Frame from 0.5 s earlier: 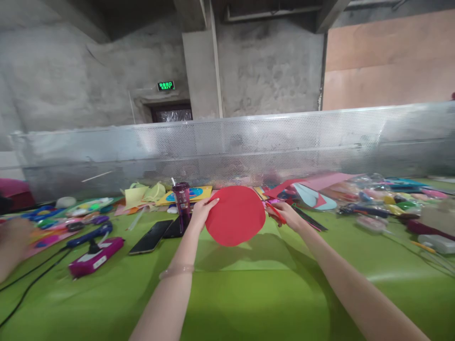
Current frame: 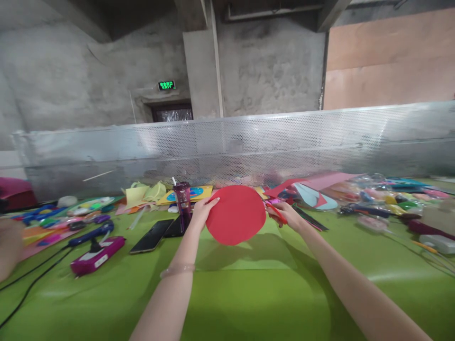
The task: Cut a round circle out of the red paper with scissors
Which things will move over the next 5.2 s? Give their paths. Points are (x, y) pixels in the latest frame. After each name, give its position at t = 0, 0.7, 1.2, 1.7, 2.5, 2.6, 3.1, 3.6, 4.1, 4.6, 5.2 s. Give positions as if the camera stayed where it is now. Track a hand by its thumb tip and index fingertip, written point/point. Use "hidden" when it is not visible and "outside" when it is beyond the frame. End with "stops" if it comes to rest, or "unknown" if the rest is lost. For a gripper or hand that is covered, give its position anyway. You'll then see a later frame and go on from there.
red paper circle: (236, 215) (234, 215) (233, 217) (234, 219) (235, 219) (235, 219) (234, 220) (234, 221) (235, 211) (241, 205) (248, 198)
red-handled scissors: (274, 211) (274, 211) (273, 212) (276, 212) (275, 212) (275, 213) (276, 213) (276, 213) (277, 210) (272, 215) (281, 199)
right hand: (265, 207)/(271, 216) (265, 208)/(272, 218) (264, 209)/(272, 218) (266, 209)/(274, 217) (265, 210)/(272, 219) (265, 210)/(273, 219) (265, 211)/(273, 219) (266, 211)/(273, 220) (266, 206)/(273, 217) (263, 211)/(267, 217) (267, 201)/(269, 200)

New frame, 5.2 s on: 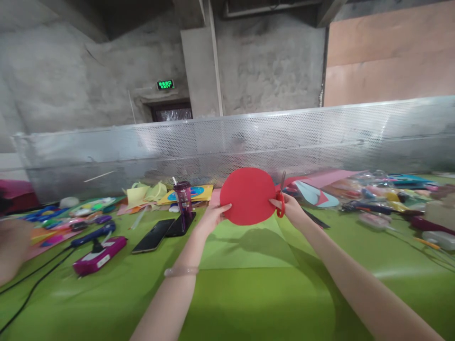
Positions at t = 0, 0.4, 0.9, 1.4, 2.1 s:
right hand: (268, 199)/(270, 198) (269, 199)/(270, 197) (273, 204)/(277, 208) stops

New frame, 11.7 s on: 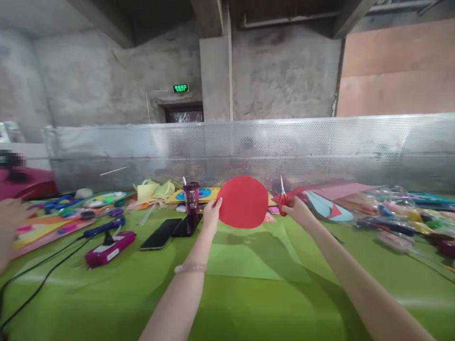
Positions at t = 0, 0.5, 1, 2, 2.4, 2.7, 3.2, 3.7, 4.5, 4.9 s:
red paper circle: (242, 202) (245, 209) (239, 199) (239, 194) stops
red-handled scissors: (284, 198) (273, 201) (278, 201) (266, 210) stops
right hand: (281, 204)/(283, 208) (268, 201)/(269, 201) (274, 197)/(276, 203) (258, 208)/(258, 212) (258, 209)/(260, 214) (258, 209)/(260, 213) (258, 209)/(261, 214) (259, 209)/(264, 216) (262, 210)/(265, 216) (261, 213)/(264, 218)

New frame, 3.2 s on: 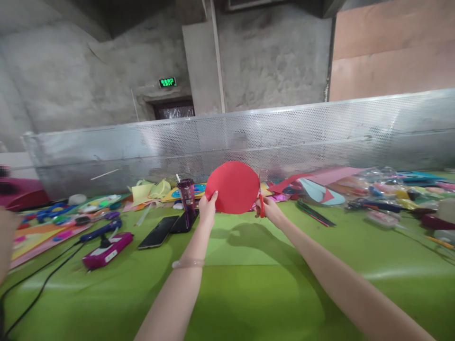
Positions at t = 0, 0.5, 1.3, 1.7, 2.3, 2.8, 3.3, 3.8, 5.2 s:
red-handled scissors: (261, 201) (262, 201) (262, 202) (261, 201) (262, 202) (263, 202) (262, 202) (264, 202) (272, 193)
right hand: (252, 200)/(255, 204) (253, 200)/(258, 206) (256, 201)/(259, 206) (256, 204)/(259, 208) (256, 202)/(261, 207) (255, 200)/(260, 206) (255, 202)/(261, 208) (256, 200)/(261, 207) (262, 190)/(266, 199)

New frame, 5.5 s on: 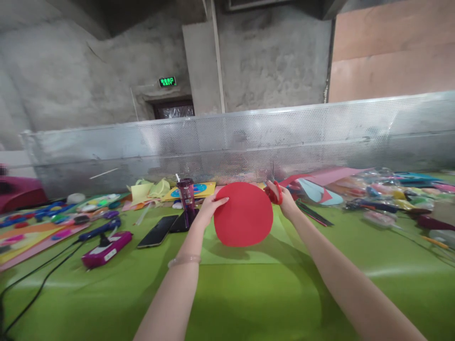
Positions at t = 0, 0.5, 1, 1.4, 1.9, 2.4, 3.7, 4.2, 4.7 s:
red paper circle: (243, 214) (246, 196) (231, 194) (236, 201) stops
red-handled scissors: (274, 189) (276, 188) (261, 199) (265, 196) (272, 195) (266, 200) stops
left hand: (229, 199)/(228, 195) (227, 195)/(228, 192) (211, 189)/(210, 188) (217, 189)/(216, 187) stops
right hand: (267, 182)/(266, 191) (265, 186)/(269, 189) (252, 202)/(257, 204) (255, 196)/(258, 199) (264, 196)/(268, 200) (262, 202)/(263, 204) (260, 203)/(263, 207) stops

